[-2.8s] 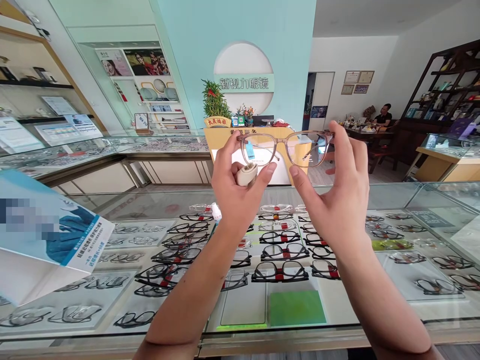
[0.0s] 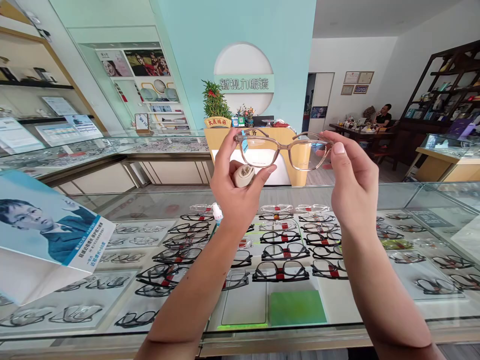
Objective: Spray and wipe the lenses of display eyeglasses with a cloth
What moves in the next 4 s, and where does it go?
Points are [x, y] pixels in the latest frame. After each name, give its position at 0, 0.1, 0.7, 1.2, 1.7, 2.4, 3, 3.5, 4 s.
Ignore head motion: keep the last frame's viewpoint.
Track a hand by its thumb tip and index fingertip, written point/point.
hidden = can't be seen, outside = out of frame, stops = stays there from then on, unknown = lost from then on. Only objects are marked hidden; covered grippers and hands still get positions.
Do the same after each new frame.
clear brown-framed eyeglasses: [284, 152] [285, 152] [287, 154] [292, 155] [294, 157] [304, 172] [302, 176] [285, 161] [267, 180]
beige cleaning cloth: [244, 175] [244, 175] [244, 170] [249, 169] [249, 171] [257, 176] [251, 177] [256, 173] [245, 171]
left hand: [274, 165]/[233, 126] [274, 165]/[234, 126] [275, 168]/[243, 129] [279, 167]/[258, 138] [283, 171]/[259, 139] [292, 188]/[271, 148] [289, 190]/[268, 149] [289, 169]/[280, 170] [263, 178]/[254, 176]
right hand: [336, 144]/[317, 134] [336, 144]/[317, 135] [335, 141]/[313, 147] [339, 143]/[312, 148] [338, 145]/[317, 144] [300, 171]/[298, 179] [295, 173]/[293, 181] [283, 170]/[274, 170] [290, 165]/[317, 191]

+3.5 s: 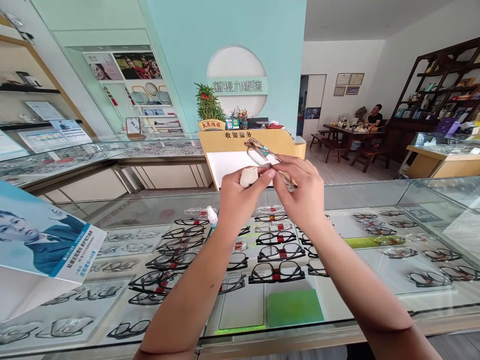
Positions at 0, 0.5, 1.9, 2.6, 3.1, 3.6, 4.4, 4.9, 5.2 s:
clear brown-framed eyeglasses: [271, 165] [258, 183] hidden hidden hidden [256, 224] hidden hidden hidden
black-framed eyeglasses with yellow tag: [239, 231] [239, 231] [239, 231] [239, 231] [256, 215] [279, 193] [270, 164] [273, 168] [273, 167]
beige cleaning cloth: [248, 176] [238, 174] [242, 212] [238, 215] [241, 200] [243, 181] [242, 172] [247, 173] [248, 174]
left hand: [280, 171]/[272, 172] [256, 180]/[247, 179] [237, 224]/[237, 213] [235, 224]/[235, 216] unknown
right hand: [275, 172]/[266, 173] [281, 167]/[308, 192] [270, 194]/[299, 205] [267, 199]/[292, 210] [271, 192]/[305, 203] [281, 168]/[305, 192] [270, 180]/[272, 167] [275, 187]/[285, 180] [280, 176]/[286, 180]

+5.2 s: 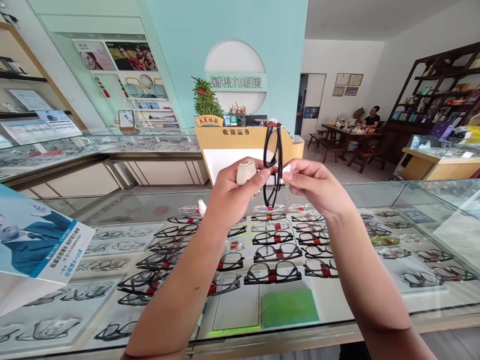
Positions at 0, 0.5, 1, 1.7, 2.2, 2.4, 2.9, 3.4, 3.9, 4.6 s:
black-framed eyeglasses with yellow tag: [272, 165] [270, 161] [269, 163] [264, 162] [264, 169] [266, 172] [266, 162] [265, 161] [259, 158] [298, 148]
beige cleaning cloth: [246, 172] [243, 169] [241, 173] [239, 171] [239, 171] [242, 172] [238, 172] [241, 173] [233, 167] [266, 189]
left hand: [277, 171]/[266, 175] [270, 167]/[264, 170] [275, 168]/[261, 175] [266, 165]/[257, 173] [265, 168]/[257, 176] [268, 171]/[260, 179] [264, 164]/[258, 172] [267, 163]/[259, 171] [258, 159]/[254, 163] [265, 196]/[265, 190]
right hand: [280, 175]/[286, 179] [286, 161]/[286, 173] [285, 163]/[286, 175] [306, 150]/[307, 152] [319, 148]/[309, 147] [321, 146]/[312, 147] [280, 164]/[294, 154] [296, 174]/[300, 133] [279, 178]/[275, 158] [272, 174]/[275, 165]

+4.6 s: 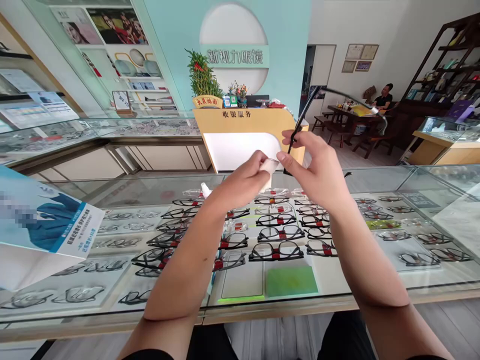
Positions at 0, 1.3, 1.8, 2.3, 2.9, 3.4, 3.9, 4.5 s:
black-framed eyeglasses with yellow tag: [304, 125] [301, 127] [300, 128] [296, 134] [314, 152] [299, 175] [293, 183] [276, 194]
beige cleaning cloth: [269, 170] [269, 234] stops
small white spray bottle: [205, 191] hidden hidden [212, 190] [253, 170] [260, 199] [254, 196] [247, 198]
right hand: [275, 154]/[278, 144] [275, 159]/[277, 146] [274, 161]/[278, 148] [272, 162]/[274, 152] [295, 161]/[293, 156] [287, 183]/[280, 176] [287, 189]/[277, 185] [274, 200]/[269, 212]

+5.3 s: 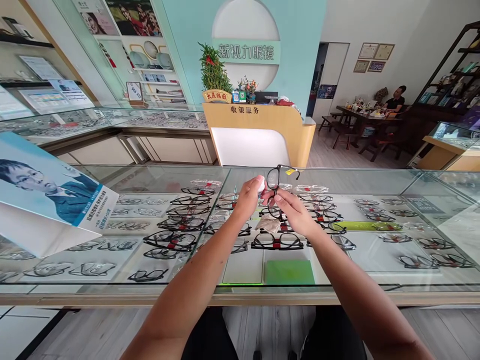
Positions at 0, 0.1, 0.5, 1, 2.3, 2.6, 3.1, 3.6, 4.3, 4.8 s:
black-framed eyeglasses with yellow tag: [275, 190] [278, 188] [292, 180] [292, 181] [295, 180] [296, 179] [296, 179] [296, 177] [297, 176] [285, 185]
beige cleaning cloth: [269, 225] [269, 225] [269, 225] [269, 225] [269, 225] [269, 225] [269, 225] [273, 221] [263, 199] [262, 207]
small white spray bottle: [259, 186] [260, 186] [271, 193] [219, 168] [213, 192] stops
left hand: [263, 172]/[265, 191] [263, 172]/[265, 190] [279, 186]/[272, 203] [227, 172]/[225, 172] [213, 221]/[219, 215] [220, 245]/[226, 246] [263, 225]/[265, 227] [270, 213]/[270, 213] [259, 184]/[258, 183] [265, 189]/[259, 190]
right hand: [274, 195]/[264, 205] [277, 191]/[265, 202] [291, 178]/[278, 187] [292, 178]/[280, 186] [295, 178]/[283, 186] [295, 177]/[281, 183] [295, 175]/[281, 183] [296, 173]/[281, 183] [297, 178]/[282, 185] [285, 188]/[273, 196]

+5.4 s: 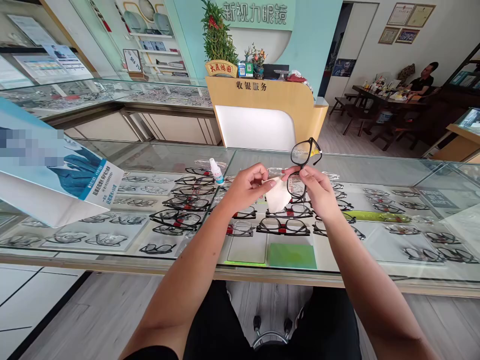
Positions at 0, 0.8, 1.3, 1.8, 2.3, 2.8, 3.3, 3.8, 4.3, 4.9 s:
black-framed eyeglasses with yellow tag: [301, 168] [294, 172] [291, 176] [293, 177] [306, 167] [316, 162] [288, 176] [283, 180] [278, 183] [277, 184]
beige cleaning cloth: [277, 195] [277, 204] [272, 212] [273, 213] [280, 199] [270, 176] [261, 172] [262, 172] [268, 181] [266, 181]
left hand: [280, 184]/[263, 184] [277, 194]/[259, 195] [278, 195]/[256, 195] [279, 193]/[255, 192] [275, 185]/[279, 183] [271, 176]/[278, 167] [264, 166]/[261, 166] [256, 161]/[262, 169] [273, 171]/[272, 174] [277, 179]/[280, 178]
right hand: [299, 169]/[286, 181] [294, 172]/[281, 183] [293, 175]/[279, 188] [296, 174]/[282, 188] [310, 161]/[292, 172] [320, 155]/[304, 162] [290, 173]/[275, 191] [281, 178]/[270, 195] [273, 187]/[265, 204] [272, 187]/[268, 205]

